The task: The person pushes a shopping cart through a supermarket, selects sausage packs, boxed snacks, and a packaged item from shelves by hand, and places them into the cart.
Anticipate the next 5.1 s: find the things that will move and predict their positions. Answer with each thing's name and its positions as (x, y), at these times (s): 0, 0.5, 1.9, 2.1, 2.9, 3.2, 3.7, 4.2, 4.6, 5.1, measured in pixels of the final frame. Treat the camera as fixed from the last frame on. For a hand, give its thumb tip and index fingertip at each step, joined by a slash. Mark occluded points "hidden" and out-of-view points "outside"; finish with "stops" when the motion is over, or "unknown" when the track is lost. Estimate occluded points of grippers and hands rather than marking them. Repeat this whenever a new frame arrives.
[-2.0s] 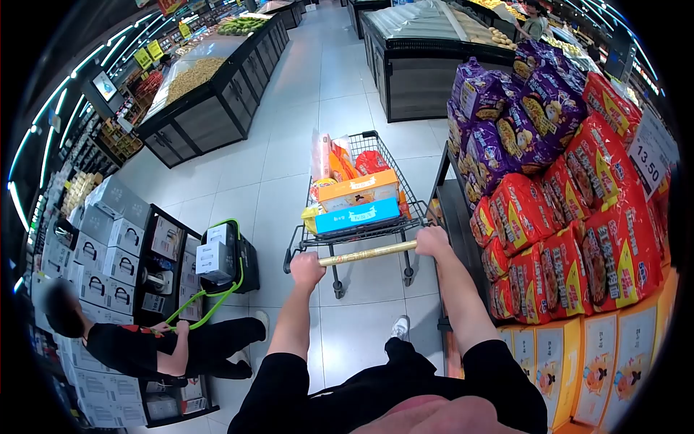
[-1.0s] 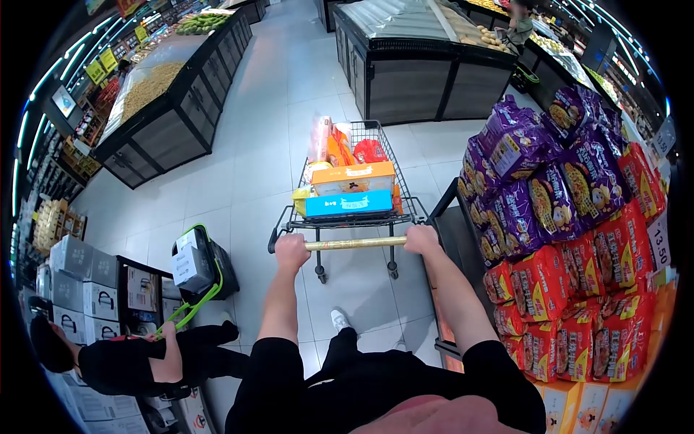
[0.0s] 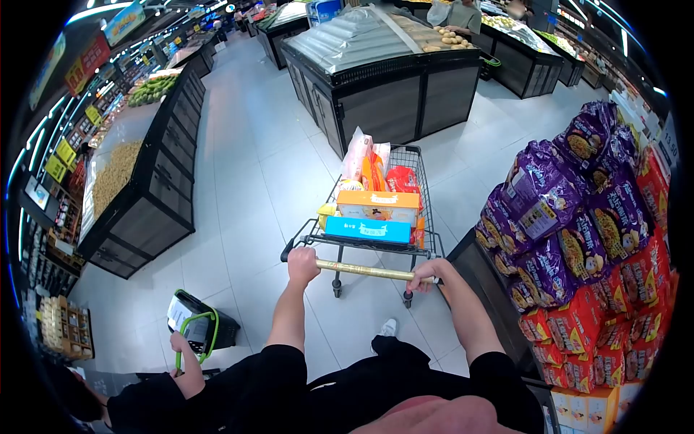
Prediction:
wire shopping cart: (371, 213) (388, 168) (400, 108) (417, 104) (448, 95) (439, 99) (415, 99) (400, 96) (403, 95) (415, 93)
left hand: (314, 257)/(312, 259) (323, 201)/(321, 202) (353, 115)/(352, 113) (368, 108)/(367, 107) (402, 94)/(402, 92) (396, 96)/(395, 94) (379, 101)/(380, 99) (366, 96)/(368, 95) (367, 92)/(368, 91) (374, 90)/(374, 89)
right hand: (409, 289)/(411, 290) (404, 241)/(405, 242) (394, 155)/(397, 155) (409, 148)/(412, 147) (440, 125)/(445, 122) (398, 53)/(401, 54) (281, 40)/(293, 31) (279, 30)/(279, 33) (296, 28)/(297, 29) (381, 43)/(376, 48)

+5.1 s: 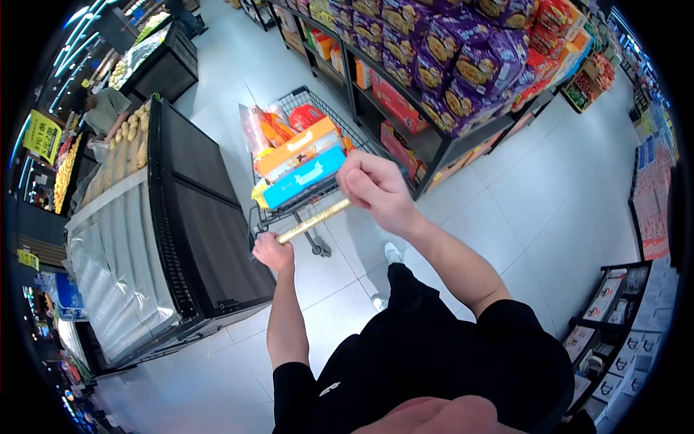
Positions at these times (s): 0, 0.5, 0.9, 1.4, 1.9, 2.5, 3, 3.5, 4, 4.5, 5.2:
wire shopping cart: (303, 163) (299, 134) (290, 123) (267, 105) (241, 88) (234, 70) (236, 47) (232, 40) (223, 34) (223, 25) (233, 10)
left hand: (278, 239)/(278, 238) (288, 224)/(283, 222) (281, 209)/(276, 209) (257, 176)/(253, 176) (233, 144)/(231, 146) (226, 114)/(223, 119) (226, 86)/(224, 89) (221, 76)/(219, 79) (207, 67)/(206, 67) (206, 53)/(204, 53) (213, 35)/(212, 34)
right hand: (346, 169)/(350, 193) (372, 152)/(380, 158) (364, 136)/(366, 138) (327, 105)/(334, 106) (295, 80)/(301, 82) (278, 58)/(283, 60) (272, 39)/(276, 40) (264, 34)/(267, 34) (248, 30)/(251, 31) (244, 23)/(246, 24) (248, 9)/(250, 11)

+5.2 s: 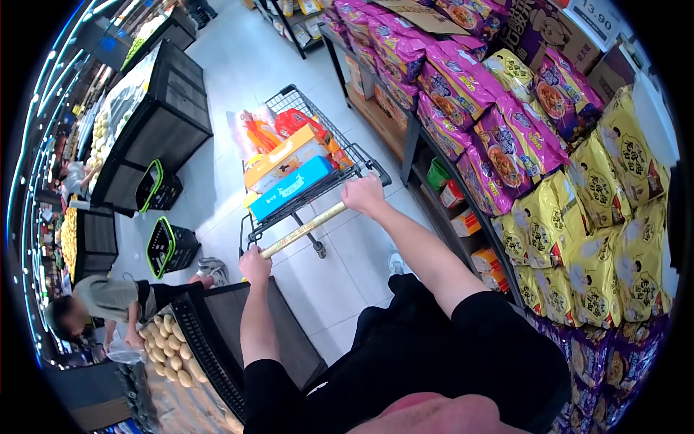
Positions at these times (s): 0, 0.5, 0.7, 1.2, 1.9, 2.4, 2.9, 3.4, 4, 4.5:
wire shopping cart: (291, 166) (285, 134) (275, 121) (257, 96) (247, 75) (241, 57) (238, 38) (202, 38) (226, 21) (232, 15)
left hand: (263, 253)/(260, 254) (257, 220)/(255, 215) (252, 204)/(251, 201) (238, 163)/(237, 163) (225, 133)/(224, 131) (222, 109)/(220, 107) (219, 83)/(218, 81) (185, 75)/(185, 73) (201, 53)/(201, 52) (206, 45)/(206, 43)
right hand: (345, 190)/(353, 194) (336, 151)/(343, 155) (329, 135)/(337, 139) (310, 108)/(320, 111) (293, 80)/(300, 84) (281, 57)/(287, 59) (272, 38)/(276, 41) (228, 33)/(233, 35) (241, 21)/(245, 23) (242, 11)/(244, 11)

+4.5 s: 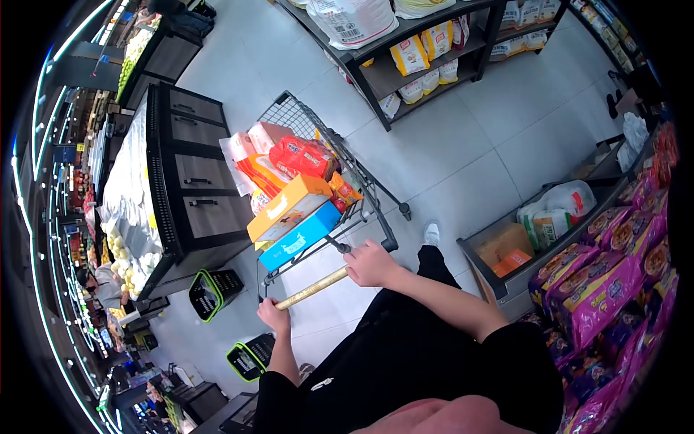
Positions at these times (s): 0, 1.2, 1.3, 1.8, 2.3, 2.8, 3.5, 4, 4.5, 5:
wire shopping cart: (298, 201) (247, 194) (239, 198) (233, 202) (239, 194) (242, 194) (243, 193) (245, 191) (247, 188) (244, 183)
left hand: (278, 303)/(277, 304) (231, 278)/(230, 279) (227, 276)/(226, 278) (223, 271)/(221, 273) (224, 272)/(223, 273) (233, 274)/(230, 273) (236, 271)/(235, 272) (235, 268)/(233, 270) stops
right hand: (351, 268)/(355, 263) (304, 257)/(307, 249) (298, 258)/(303, 249) (292, 252)/(295, 244) (298, 250)/(284, 242) (303, 233)/(300, 232) (306, 218)/(308, 218) (305, 214)/(307, 215) (305, 208)/(307, 210) (303, 201)/(303, 203)

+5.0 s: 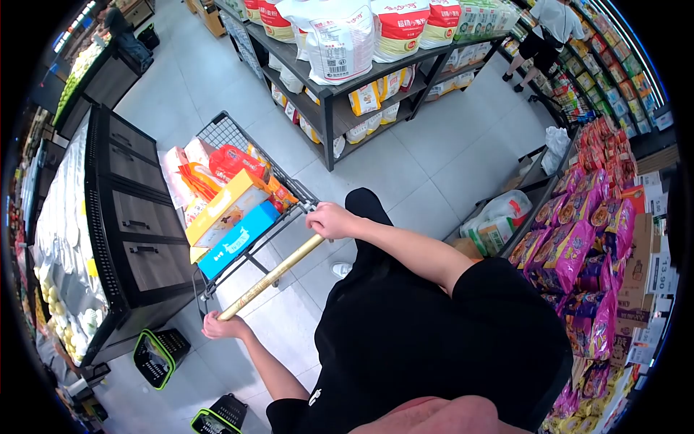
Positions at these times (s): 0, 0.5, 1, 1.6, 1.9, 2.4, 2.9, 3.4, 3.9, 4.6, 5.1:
wire shopping cart: (233, 208) (223, 198) (210, 167) (214, 133) (217, 133) (228, 134) (242, 136) (252, 116) (240, 101) (183, 79) (161, 66)
left hand: (217, 311)/(216, 313) (220, 303)/(214, 301) (217, 277)/(208, 273) (214, 243)/(206, 246) (211, 243)/(204, 250) (216, 242)/(209, 245) (243, 230)/(231, 227) (253, 209)/(243, 211) (236, 185)/(230, 188) (177, 138)/(174, 140) (150, 114)/(148, 111)
right hand: (313, 225)/(311, 227) (307, 201)/(305, 203) (291, 157)/(289, 159) (284, 121)/(285, 123) (286, 128)/(287, 129) (302, 142)/(302, 144) (320, 147)/(320, 149) (322, 142)/(327, 142) (306, 117)/(310, 117) (225, 85)/(236, 84) (194, 77)/(200, 71)

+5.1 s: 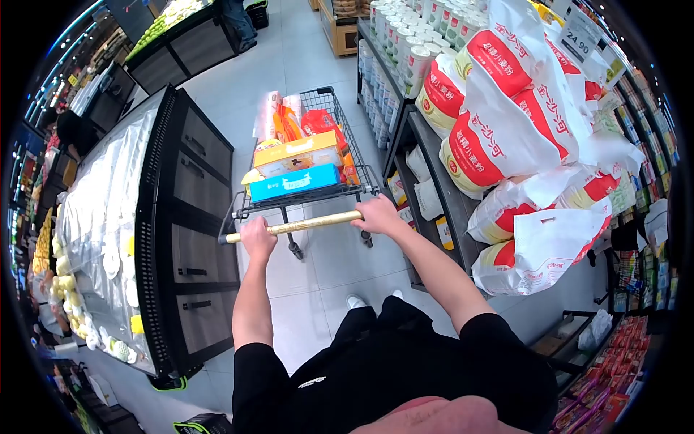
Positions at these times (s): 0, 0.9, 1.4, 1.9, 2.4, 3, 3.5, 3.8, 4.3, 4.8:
wire shopping cart: (298, 158) (285, 84) (267, 67) (259, 56) (266, 58) (271, 53) (267, 55) (267, 57) (265, 58) (260, 38)
white and green cylindrical noodle pack: hidden hidden hidden hidden hidden (369, 12) (371, 15) outside (329, 29) (315, 47)
left hand: (267, 229)/(266, 227) (236, 141)/(235, 140) (217, 109)/(217, 107) (210, 92)/(213, 85) (209, 83)/(216, 80) (237, 76)/(236, 73) (236, 76)/(237, 75) (238, 77)/(237, 77) (237, 79)/(237, 79) (243, 52)/(244, 51)
right hand: (354, 224)/(363, 215) (309, 128)/(317, 135) (277, 109)/(274, 112) (261, 93)/(259, 91) outside (374, 9)/(371, 8) (375, 8)/(372, 9) outside (331, 21)/(335, 26) (315, 40)/(320, 48)

